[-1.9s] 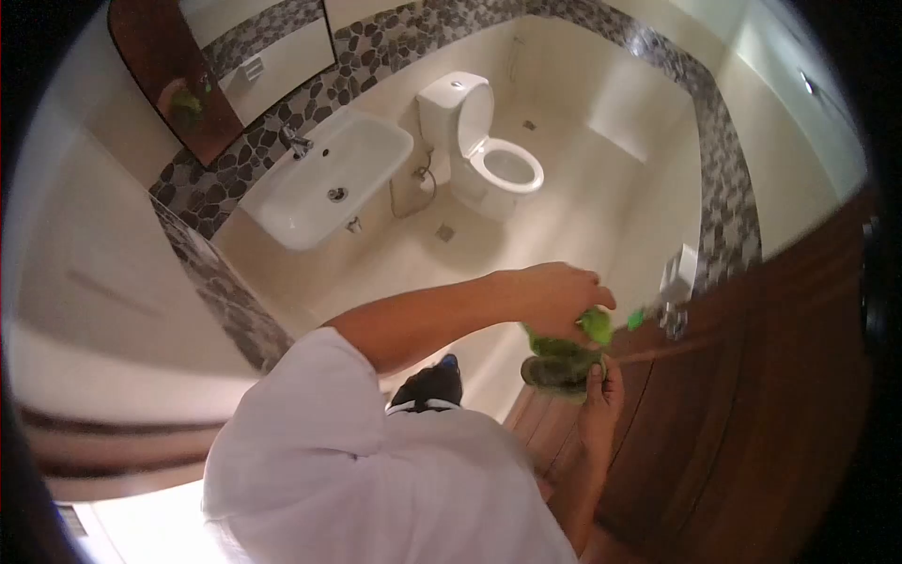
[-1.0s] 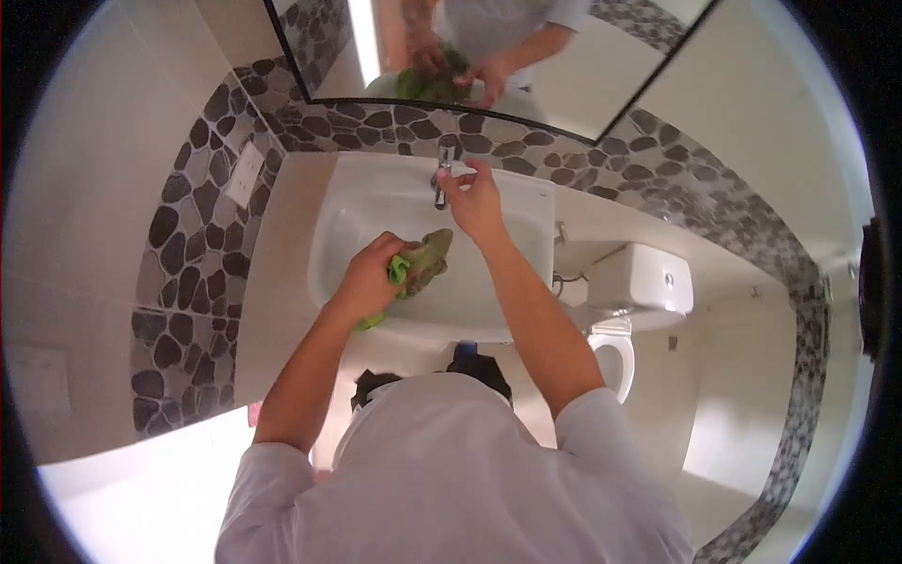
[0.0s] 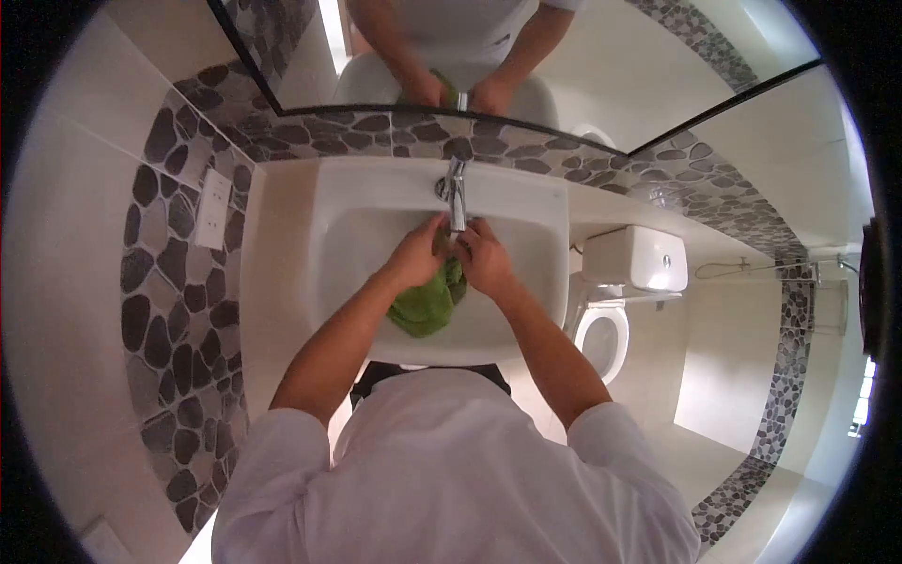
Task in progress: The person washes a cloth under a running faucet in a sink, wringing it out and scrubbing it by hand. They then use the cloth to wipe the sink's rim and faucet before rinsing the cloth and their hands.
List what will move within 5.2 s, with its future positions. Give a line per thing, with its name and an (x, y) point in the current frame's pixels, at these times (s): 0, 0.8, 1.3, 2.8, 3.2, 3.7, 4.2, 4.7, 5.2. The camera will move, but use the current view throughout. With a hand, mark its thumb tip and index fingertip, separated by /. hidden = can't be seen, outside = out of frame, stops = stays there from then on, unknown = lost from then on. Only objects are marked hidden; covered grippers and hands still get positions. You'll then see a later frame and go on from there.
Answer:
bright green cloth: (423, 306) (427, 298) (436, 280) (440, 294) (438, 275) (415, 275) (441, 283) (446, 281) (423, 274)
left hand: (442, 252)/(441, 221) (425, 247)/(423, 243) (412, 262)/(415, 256) (453, 235)/(439, 242) (433, 261)/(421, 245) (467, 239)/(453, 238) (434, 252)/(421, 248) (452, 279)/(439, 264) (474, 252)/(459, 253)
right hand: (455, 246)/(460, 233) (450, 287)/(453, 279) (491, 227)/(469, 230) (438, 247)/(427, 253) (452, 291)/(448, 277) (441, 240)/(426, 239) (461, 283)/(454, 264) (463, 315)/(458, 296) (462, 237)/(437, 240)

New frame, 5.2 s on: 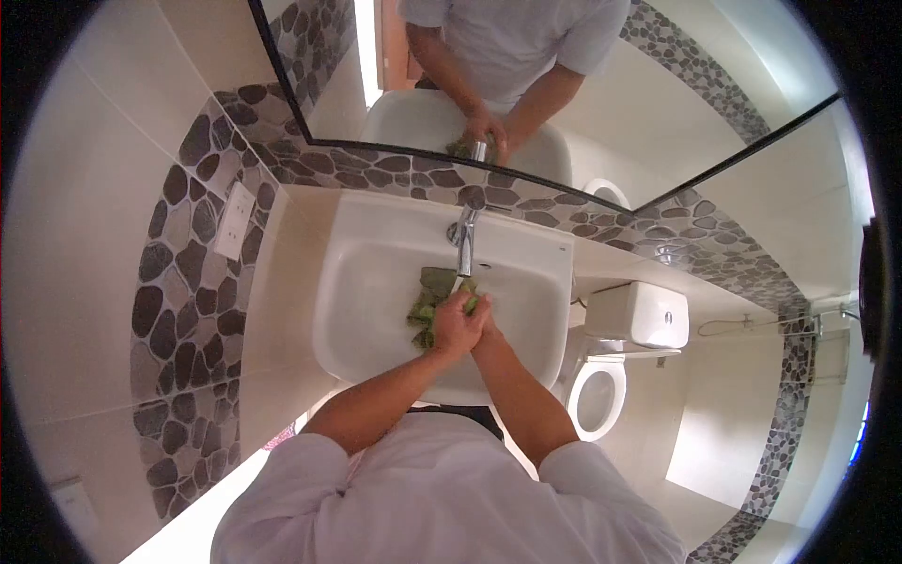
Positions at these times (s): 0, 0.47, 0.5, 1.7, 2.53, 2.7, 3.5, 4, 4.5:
bright green cloth: (430, 313) (448, 314) (447, 315) (444, 308) (448, 321) (449, 314) (467, 299) (444, 316) (449, 310)
left hand: (481, 297)/(467, 297) (446, 314)/(437, 301) (444, 315)/(434, 302) (450, 301)/(434, 289) (453, 291)/(440, 273) (455, 322)/(443, 308) (482, 301)/(472, 296) (444, 319)/(441, 290) (438, 311)/(428, 295)
right hand: (471, 282)/(447, 282) (450, 319)/(448, 296) (451, 326)/(449, 299) (451, 336)/(457, 315) (453, 293)/(450, 288) (453, 316)/(455, 298) (471, 285)/(452, 284) (451, 305)/(450, 296) (481, 285)/(461, 284)

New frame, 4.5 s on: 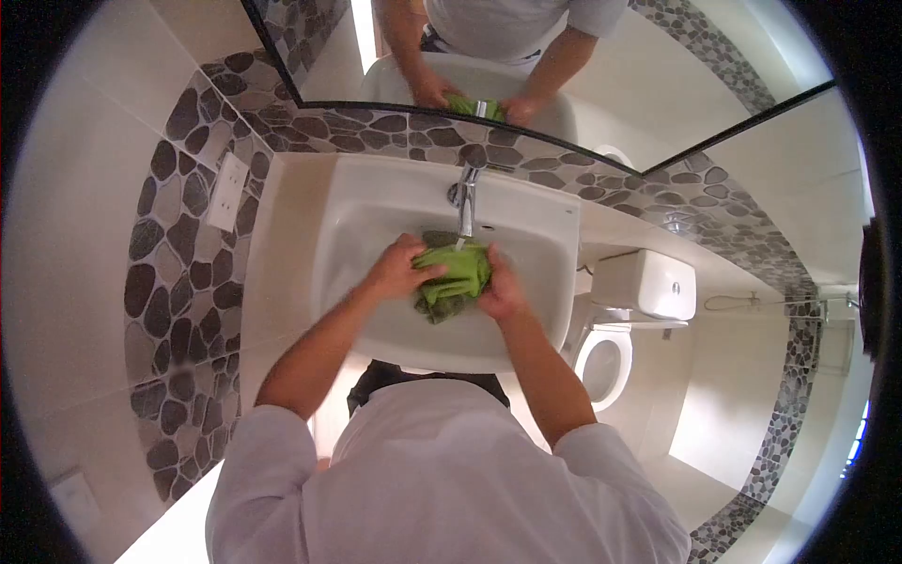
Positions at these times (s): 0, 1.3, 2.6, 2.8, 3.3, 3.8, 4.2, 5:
bright green cloth: (452, 274) (478, 291) (450, 326) (437, 294) (399, 199) (408, 170) stops
olive green cloth: (441, 240) (441, 240) (441, 240) (441, 240) (445, 278) (459, 283) (461, 280) (445, 275)
left hand: (440, 275)/(430, 259) (468, 297)/(464, 279) (515, 298)/(504, 295) (507, 296)/(504, 293) (337, 169)/(354, 180) (444, 278)/(443, 257) (464, 270)/(455, 249) (437, 250)/(431, 246)
right hand: (485, 248)/(464, 247) (494, 261)/(471, 254) (445, 330)/(445, 320) (435, 322)/(432, 308) (466, 281)/(475, 275) (487, 260)/(489, 268) (488, 283)/(498, 272) (471, 248)/(457, 244)

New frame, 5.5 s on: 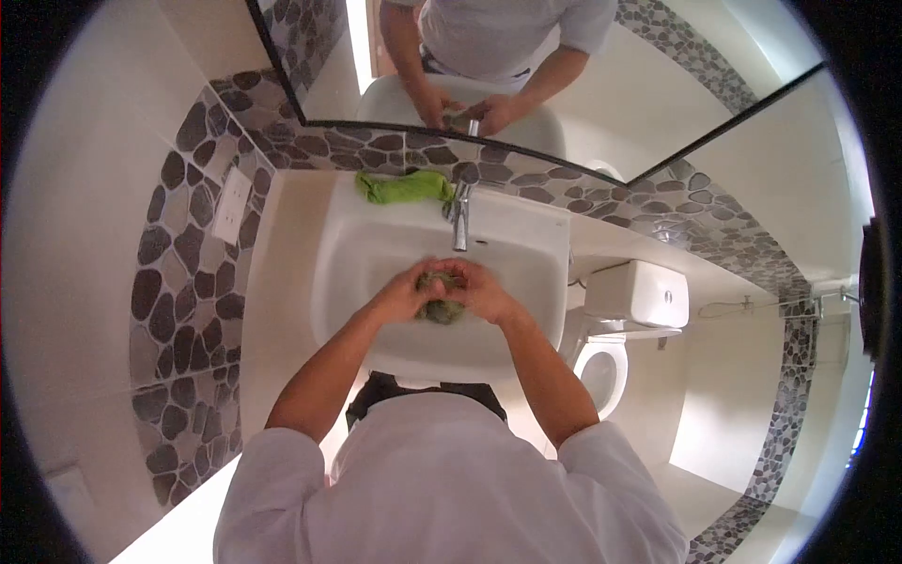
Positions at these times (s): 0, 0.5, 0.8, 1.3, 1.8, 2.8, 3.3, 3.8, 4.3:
olive green cloth: (441, 296) (440, 294) (435, 283) (452, 291) (434, 293) (448, 303) (450, 292) (448, 277) (443, 290)
left hand: (437, 283)/(429, 273) (415, 294)/(408, 275) (474, 276)/(461, 269) (440, 290)/(436, 278) (406, 276)/(396, 269) (455, 294)/(447, 281) (452, 289)/(447, 279) (435, 269)/(423, 260) (426, 261)/(414, 252)
right hand: (442, 291)/(441, 275) (462, 287)/(459, 288) (466, 261)/(449, 262) (463, 294)/(447, 272) (467, 270)/(462, 277) (460, 293)/(455, 278) (456, 280)/(458, 274) (488, 254)/(468, 251) (451, 270)/(446, 272)

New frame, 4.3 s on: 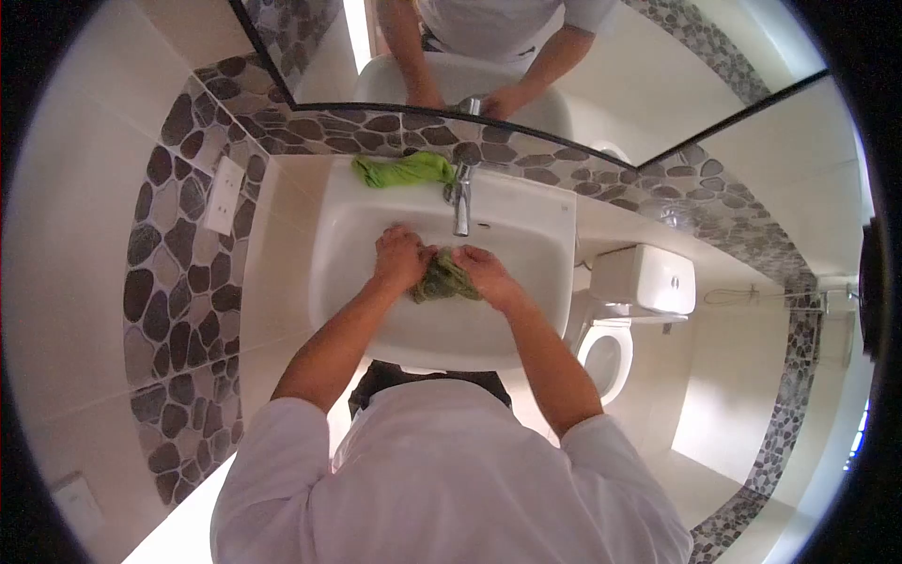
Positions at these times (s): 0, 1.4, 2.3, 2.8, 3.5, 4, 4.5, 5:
olive green cloth: (444, 276) (448, 279) (417, 275) (437, 280) (439, 272) (450, 275) (440, 248) (449, 272)
left hand: (427, 246)/(414, 236) (450, 265)/(445, 252) (485, 255)/(470, 256) (439, 273)/(432, 257) (477, 257)/(462, 253) (460, 277)/(446, 254) (454, 217)/(430, 205) (433, 261)/(423, 253)
right hand: (452, 255)/(448, 257) (453, 255)/(451, 250) (466, 249)/(450, 252) (451, 286)/(454, 266) (449, 256)/(434, 259) (452, 269)/(451, 255) (463, 281)/(467, 263) (483, 248)/(462, 248)

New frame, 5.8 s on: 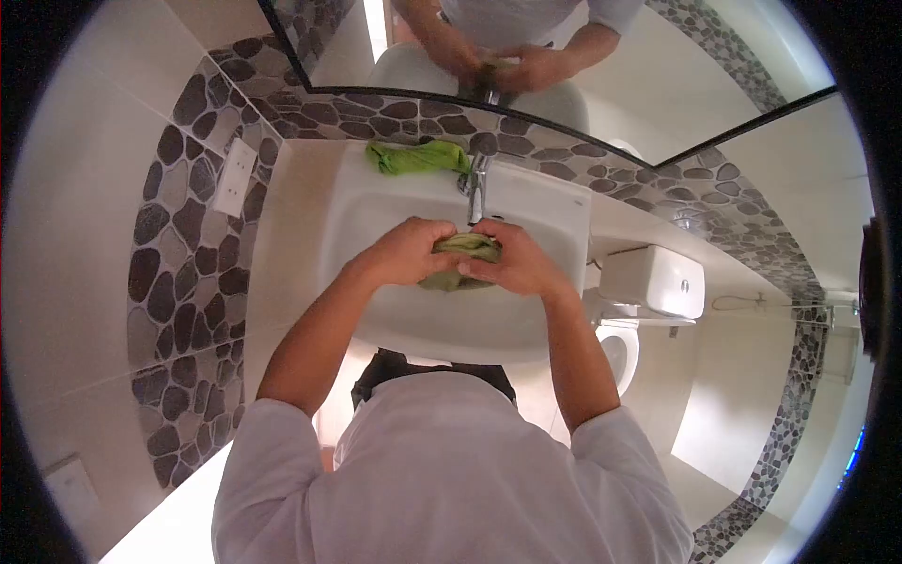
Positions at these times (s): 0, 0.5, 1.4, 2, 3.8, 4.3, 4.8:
olive green cloth: (462, 261) (446, 257) (459, 271) (462, 262) (422, 279) (459, 289) hidden
left hand: (462, 264)/(445, 251) (435, 222)/(416, 202) (450, 241)/(438, 231) (436, 260)/(423, 242) (482, 244)/(468, 238) (469, 275)/(461, 251) (468, 272)/(460, 243)
right hand: (464, 271)/(473, 248) (495, 259)/(488, 252) (465, 244)/(463, 249) (499, 236)/(481, 237) (469, 239)/(446, 241) (471, 260)/(462, 262) (401, 273)/(401, 272)

